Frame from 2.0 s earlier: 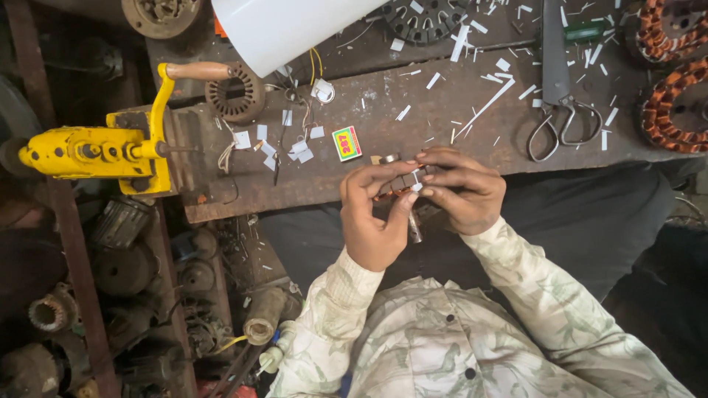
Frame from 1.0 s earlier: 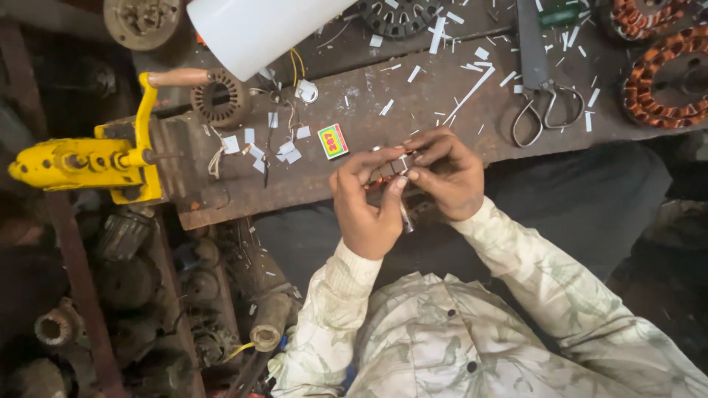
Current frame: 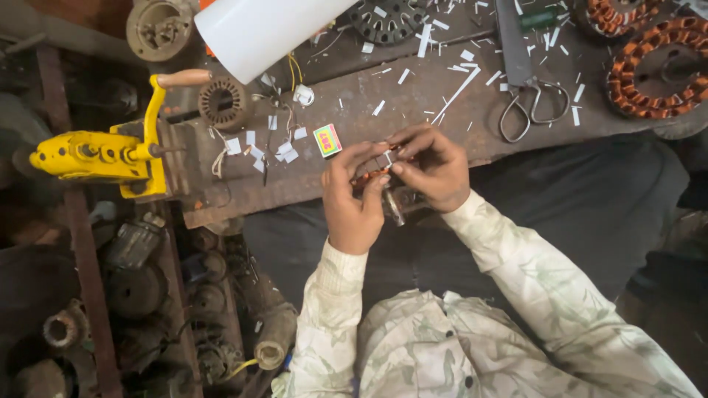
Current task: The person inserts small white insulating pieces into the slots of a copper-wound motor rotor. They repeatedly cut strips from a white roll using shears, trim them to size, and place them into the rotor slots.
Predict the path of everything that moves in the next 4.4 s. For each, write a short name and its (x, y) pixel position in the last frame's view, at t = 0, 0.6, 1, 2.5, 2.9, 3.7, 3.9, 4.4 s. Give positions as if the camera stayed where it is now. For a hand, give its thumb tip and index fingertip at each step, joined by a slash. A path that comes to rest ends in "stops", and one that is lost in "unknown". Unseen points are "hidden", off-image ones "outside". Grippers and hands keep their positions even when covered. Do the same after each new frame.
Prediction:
copper-wound motor rotor with shaft: (376, 165) (376, 162) (377, 164) (391, 150) (391, 150) (394, 155) (391, 156) (398, 140)
left hand: (383, 175)/(364, 146) (380, 172)/(362, 144) (382, 176)/(364, 147) (401, 161)/(370, 130) (401, 159)/(372, 133) (408, 162)/(379, 136) (404, 163)/(373, 138) (397, 151)/(387, 145)
right hand: (398, 169)/(407, 155) (396, 166)/(412, 162) (399, 168)/(406, 158) (417, 155)/(424, 146) (413, 158)/(421, 141) (417, 153)/(422, 151) (423, 153)/(418, 153) (416, 152)/(413, 147)

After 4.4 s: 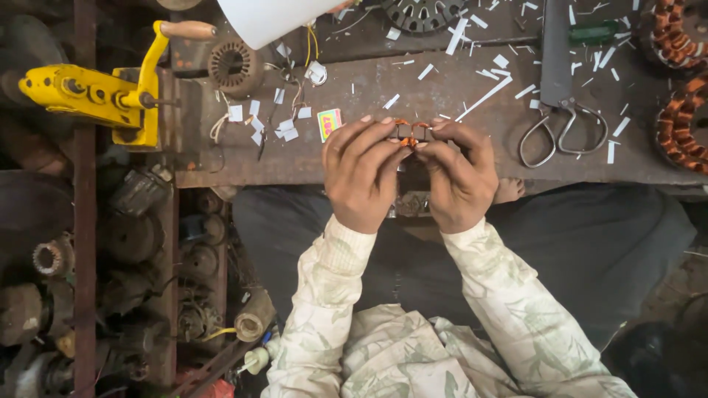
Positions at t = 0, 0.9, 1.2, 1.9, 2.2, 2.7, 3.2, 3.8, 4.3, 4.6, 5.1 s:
copper-wound motor rotor with shaft: (407, 135) (410, 132) (409, 137) (421, 136) (420, 134) (420, 133) (421, 128) (420, 126) (386, 107) (386, 106) (401, 111)
large metal shears: (556, 99) (556, 99) (556, 99) (556, 99) (556, 99) (556, 99) (556, 99) (556, 99) (556, 99) (556, 99) (574, 97)
left hand: (404, 146)/(393, 139) (409, 143)/(395, 137) (407, 144)/(395, 142) (407, 148)/(414, 140) (403, 148)/(412, 141) (407, 146)/(412, 138) (409, 141)/(413, 131) (414, 127)/(408, 113) (390, 76)/(366, 60) (395, 80)/(370, 58) (403, 87)/(381, 63)
right hand: (427, 151)/(424, 145) (425, 146)/(424, 143) (421, 149)/(425, 142) (440, 148)/(432, 142) (441, 147)/(432, 136) (436, 147)/(434, 133) (437, 147)/(433, 130) (451, 160)/(456, 141) (460, 169)/(459, 157) (537, 137)/(547, 126) (562, 134)/(597, 114)

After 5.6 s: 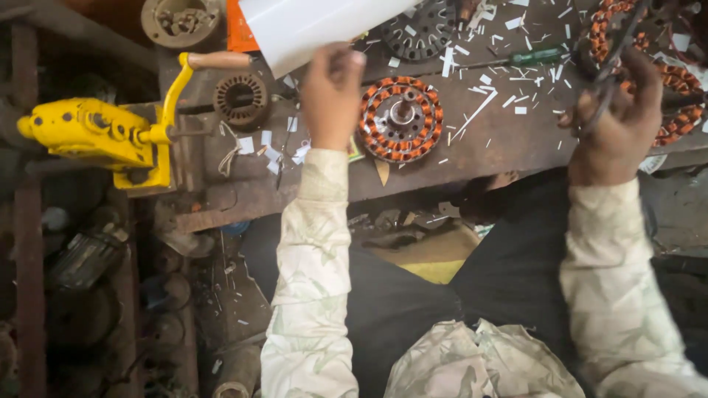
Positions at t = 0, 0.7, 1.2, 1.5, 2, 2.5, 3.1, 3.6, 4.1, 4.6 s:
large metal shears: (608, 73) (566, 21) (556, 51) (541, 62) (430, 154) (388, 192) (386, 187) (376, 177) (362, 157) (382, 181)
roll of white insulating sheet: (326, 22) outside outside outside (343, 6) (342, 38) (327, 54) (331, 54) (332, 60) (343, 56)
left hand: (356, 60)/(341, 51) (308, 59)/(238, 34) (320, 35)/(323, 18) (340, 45)/outside (301, 56)/(287, 25) (313, 132)/(291, 105) (311, 136)/(285, 105) (322, 144)/(296, 114) (329, 150)/(296, 117) (308, 135)/(274, 108)
right hand: (582, 98)/(619, 59) (530, 40)/(544, 25) (526, 55)/(537, 40) (505, 67)/(524, 48) (438, 208)/(406, 175) (393, 229)/(374, 202) (385, 216)/(373, 194) (374, 208)/(364, 184) (365, 187)/(355, 169) (379, 211)/(371, 186)

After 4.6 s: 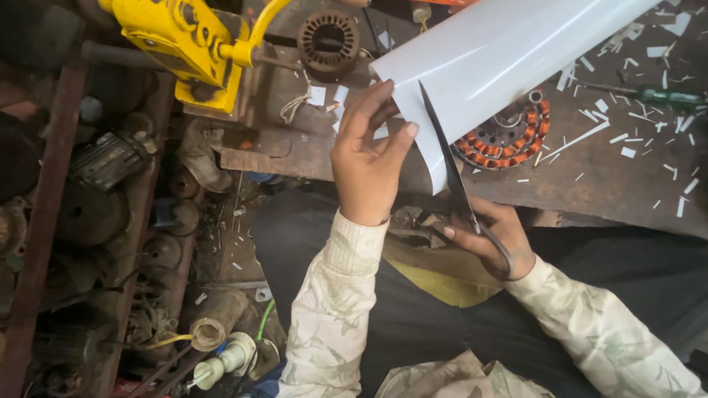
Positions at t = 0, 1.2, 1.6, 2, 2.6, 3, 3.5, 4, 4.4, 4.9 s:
large metal shears: (462, 201) (461, 170) (463, 145) (458, 115) (489, 171) outside outside (694, 194) (654, 182) (683, 211)
roll of white insulating sheet: (503, 50) (494, 47) (527, 25) (551, 22) (617, 38) (617, 38) (632, 62) (478, 23) (513, 40) (588, 48)
long curled white strip: hidden hidden hidden (428, 81) (449, 90) (664, 187) outside outside (691, 124) outside
left hand: (414, 129)/(389, 82) (425, 142)/(395, 68) (439, 152)/(403, 65) (447, 159)/(420, 65) (450, 164)/(412, 61) (578, 236)/(598, 204) (480, 57)/(470, 28) outside outside (601, 214)/(662, 186)
right hand: (447, 232)/(444, 200) (447, 204)/(442, 191) (446, 176)/(435, 158) (443, 160)/(425, 132) (474, 191)/(466, 179) outside/(690, 224) outside (682, 204)/(662, 194) (640, 194)/(624, 189) (695, 221)/(669, 211)

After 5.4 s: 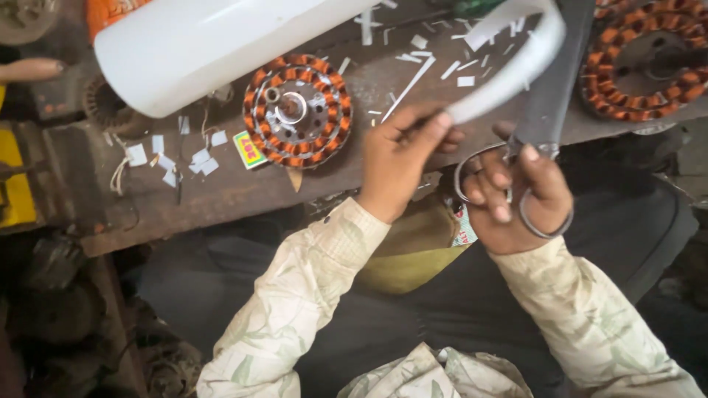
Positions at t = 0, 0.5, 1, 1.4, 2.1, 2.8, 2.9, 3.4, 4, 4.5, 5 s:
large metal shears: (534, 138) (451, 199) (454, 198) (453, 195) (451, 191) (451, 197) stops
long curled white strip: (544, 39) (511, 41) (496, 51) (494, 48) (482, 57) stops
small white insulating piece: hidden hidden hidden hidden (419, 103) (431, 108) (432, 110) (427, 112) (431, 114) stops
left hand: (443, 121)/(448, 107) (425, 108)/(422, 94) (427, 117)/(424, 104) (424, 116)/(420, 103) (418, 110)/(422, 90) (429, 116)/(425, 99) (430, 117)/(427, 104) (426, 119)/(424, 106) (425, 119)/(423, 100) (429, 123)/(427, 112) (426, 124)/(426, 110)
right hand: (537, 156)/(503, 140) (425, 235)/(431, 200) (433, 235)/(433, 195) (436, 232)/(434, 192) (434, 227)/(430, 190) (428, 233)/(428, 190) (429, 233)/(430, 190) (431, 228)/(429, 195) (428, 230)/(427, 190) (432, 230)/(429, 195) (433, 232)/(428, 198)

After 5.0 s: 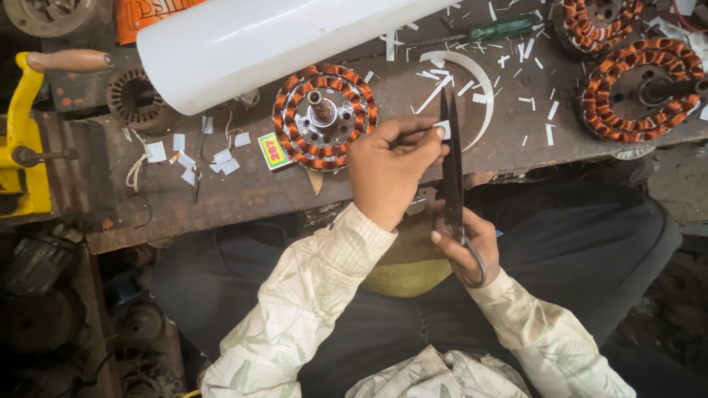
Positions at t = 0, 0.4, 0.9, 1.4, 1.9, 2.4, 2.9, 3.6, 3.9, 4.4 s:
large metal shears: (455, 208) (455, 209) (456, 206) (528, 157) (533, 89) (470, 72) stops
small white insulating piece: (442, 129) (441, 127) (441, 124) (447, 135) (451, 170) (382, 122) (413, 161) (381, 178) (391, 179) (388, 170)
left hand: (437, 134)/(436, 121) (434, 132)/(434, 119) (437, 131)/(436, 117) (448, 148)/(441, 118) (452, 171)/(456, 155) (368, 133)/(367, 122) (394, 163)/(403, 152) (362, 171)/(360, 167) (375, 183)/(375, 178) (377, 176)/(379, 164)
right hand: (435, 240)/(431, 208) (433, 242)/(431, 206) (437, 237)/(434, 206) (500, 172)/(549, 136) (530, 120)/(549, 92) (396, 122)/(385, 98) (418, 179)/(419, 164) (392, 183)/(396, 170) (399, 180)/(404, 169) (402, 177)/(399, 163)

